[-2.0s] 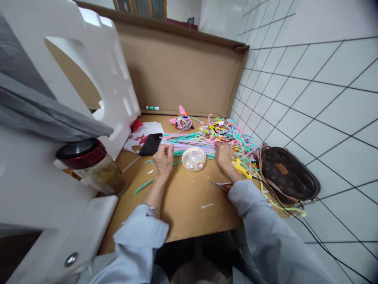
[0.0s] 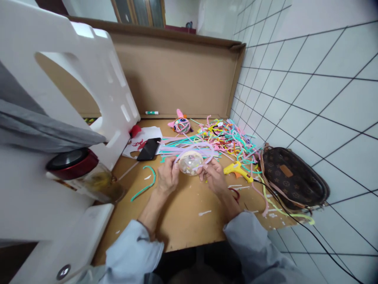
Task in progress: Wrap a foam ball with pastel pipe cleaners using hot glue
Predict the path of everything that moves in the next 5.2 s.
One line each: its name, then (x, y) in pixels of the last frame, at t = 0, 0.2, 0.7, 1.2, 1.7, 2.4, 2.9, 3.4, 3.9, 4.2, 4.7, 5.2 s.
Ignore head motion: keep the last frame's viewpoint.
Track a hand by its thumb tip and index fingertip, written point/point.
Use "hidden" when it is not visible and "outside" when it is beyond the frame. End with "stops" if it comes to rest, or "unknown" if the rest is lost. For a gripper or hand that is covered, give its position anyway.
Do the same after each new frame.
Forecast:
lavender pipe cleaner: (198, 150) (204, 154) (198, 157) (197, 170) (196, 173) (192, 169) stops
left hand: (178, 164)/(180, 160) (184, 167)/(189, 165) (178, 167)/(182, 167) (183, 174)/(184, 178) (181, 176)/(180, 174) (180, 164)/(180, 160) (179, 163)/(178, 157) (180, 168)/(180, 159) (180, 164)/(180, 157) (180, 163)/(178, 158) (181, 165)/(179, 162) (180, 165)/(177, 161)
right hand: (203, 165)/(204, 165) (198, 169)/(199, 168) (209, 164)/(209, 156) (204, 169)/(206, 167) (205, 171)/(205, 168) (203, 163)/(202, 156) (203, 163)/(201, 159) (204, 163)/(199, 161) (206, 159)/(200, 157) (207, 159)/(200, 157) stops

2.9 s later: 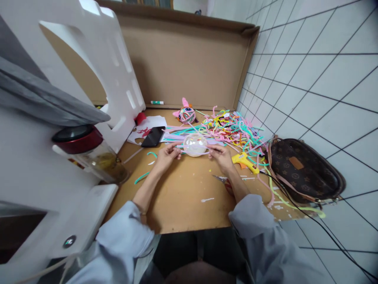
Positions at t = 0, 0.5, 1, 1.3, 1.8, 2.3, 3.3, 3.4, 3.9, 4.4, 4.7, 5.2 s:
right hand: (208, 151)/(205, 147) (208, 152)/(204, 149) (210, 148)/(204, 146) (212, 148)/(205, 146) (214, 148)/(207, 144) (214, 148)/(207, 145) (212, 148)/(207, 145) (211, 148)/(208, 144) (209, 146)/(209, 146) (206, 143)/(208, 143) stops

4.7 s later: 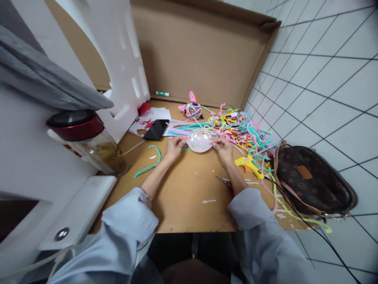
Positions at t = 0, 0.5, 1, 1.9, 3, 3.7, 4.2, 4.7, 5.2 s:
lavender pipe cleaner: (200, 151) (199, 152) (199, 152) (201, 154) (199, 153) (213, 167) (208, 176) (208, 178) (201, 179)
left hand: (187, 141)/(186, 142) (186, 141)/(185, 142) (187, 141)/(187, 143) (189, 141)/(188, 142) (188, 142)/(187, 144) (196, 151)/(197, 154) (203, 151)/(201, 149) (208, 153)/(204, 150) (205, 149)/(201, 150)
right hand: (211, 143)/(212, 142) (210, 143)/(212, 142) (210, 143)/(212, 142) (212, 145)/(214, 145) (211, 144)/(213, 145) (210, 148)/(208, 150) (201, 154)/(202, 156) (203, 149)/(205, 151) (199, 153)/(204, 153)

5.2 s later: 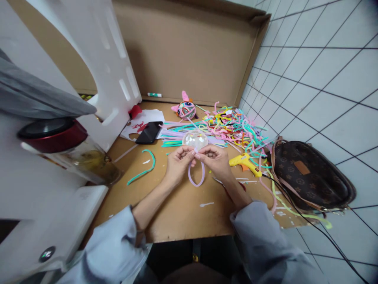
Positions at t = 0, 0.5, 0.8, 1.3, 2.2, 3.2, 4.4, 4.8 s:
yellow hot glue gun: (244, 161) (244, 161) (244, 161) (244, 161) (246, 150) (225, 142) stops
left hand: (198, 151)/(195, 152) (200, 155)/(198, 154) (199, 151)/(195, 153) (198, 153)/(193, 156) stops
right hand: (193, 156)/(199, 155) (193, 154)/(201, 154) (197, 153)/(199, 151) (199, 150)/(201, 156) (244, 156)/(251, 152) (224, 148)/(230, 147) stops

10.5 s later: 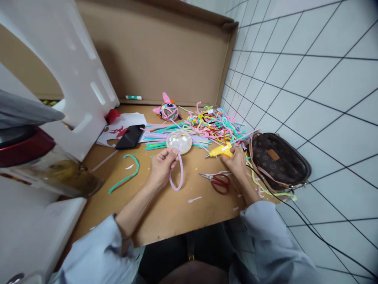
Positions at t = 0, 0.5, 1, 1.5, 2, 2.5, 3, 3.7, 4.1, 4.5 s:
yellow hot glue gun: (222, 151) (224, 155) (227, 153) stops
right hand: (221, 155)/(228, 152) (227, 160)/(231, 155) (229, 158)/(235, 151) (194, 152)/(193, 149) (178, 155)/(178, 155) (182, 154)/(183, 156) (179, 154)/(182, 157) stops

